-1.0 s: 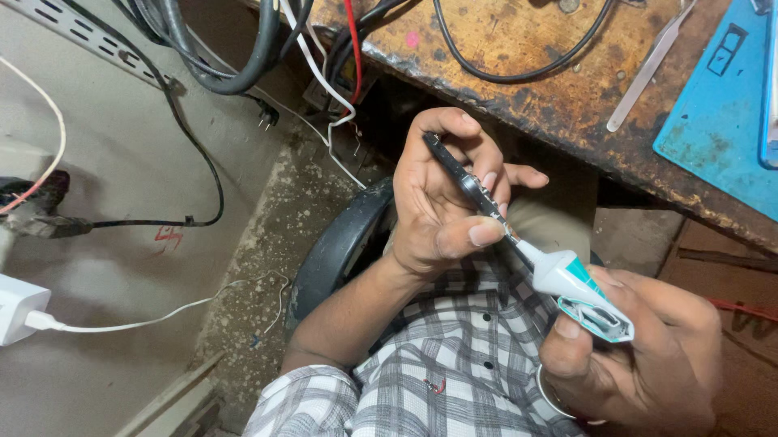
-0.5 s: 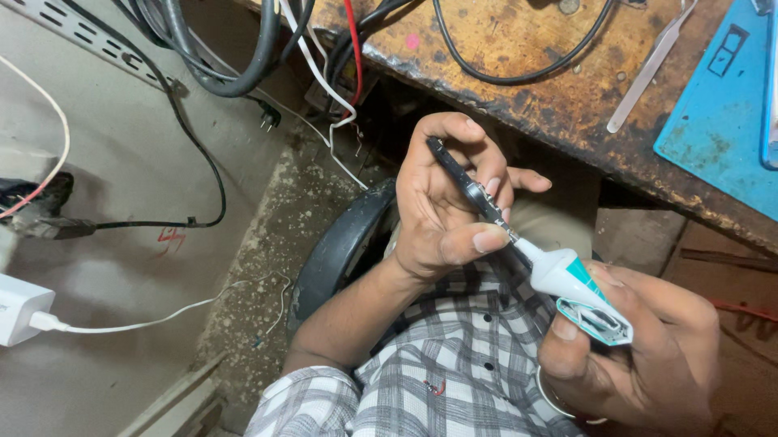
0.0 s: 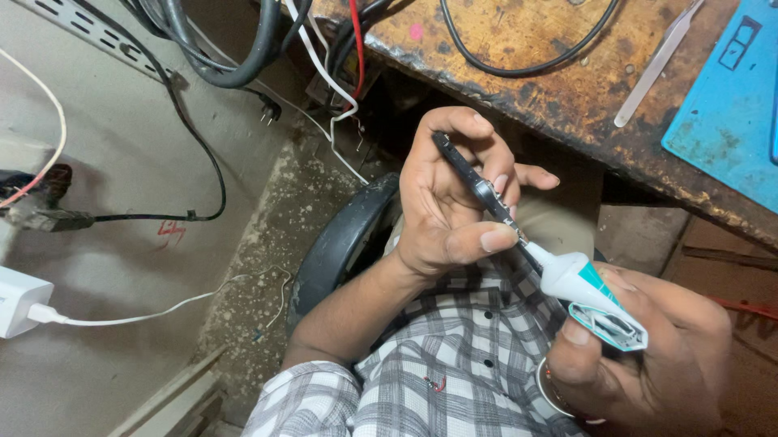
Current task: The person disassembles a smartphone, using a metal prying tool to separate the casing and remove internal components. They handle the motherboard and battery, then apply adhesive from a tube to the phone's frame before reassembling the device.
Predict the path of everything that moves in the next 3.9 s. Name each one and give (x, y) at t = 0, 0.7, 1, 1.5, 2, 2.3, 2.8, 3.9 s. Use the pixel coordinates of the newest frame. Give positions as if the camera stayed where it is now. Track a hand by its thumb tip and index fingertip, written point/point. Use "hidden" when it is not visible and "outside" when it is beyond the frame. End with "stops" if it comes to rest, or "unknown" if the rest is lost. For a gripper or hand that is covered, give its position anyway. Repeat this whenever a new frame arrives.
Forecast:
black smartphone frame: (496, 206) (493, 205) (491, 208) (490, 208) (489, 210) (490, 214) (491, 216) (495, 225)
white and teal adhesive tube: (585, 293) (585, 294) (586, 295) (590, 297) (592, 297) (625, 303) (611, 287) (605, 289)
left hand: (508, 231)/(480, 131) (499, 225)/(473, 129) (492, 220)/(466, 118) (494, 220)/(470, 117) (490, 217)/(468, 113) (483, 214)/(464, 111) (487, 220)/(473, 114) (498, 230)/(482, 124)
right hand: (566, 309)/(606, 281) (572, 321)/(618, 285) (573, 329)/(616, 290) (574, 334)/(613, 294) (576, 337)/(610, 296) (583, 334)/(609, 293) (579, 325)/(597, 285) (599, 323)/(639, 281)

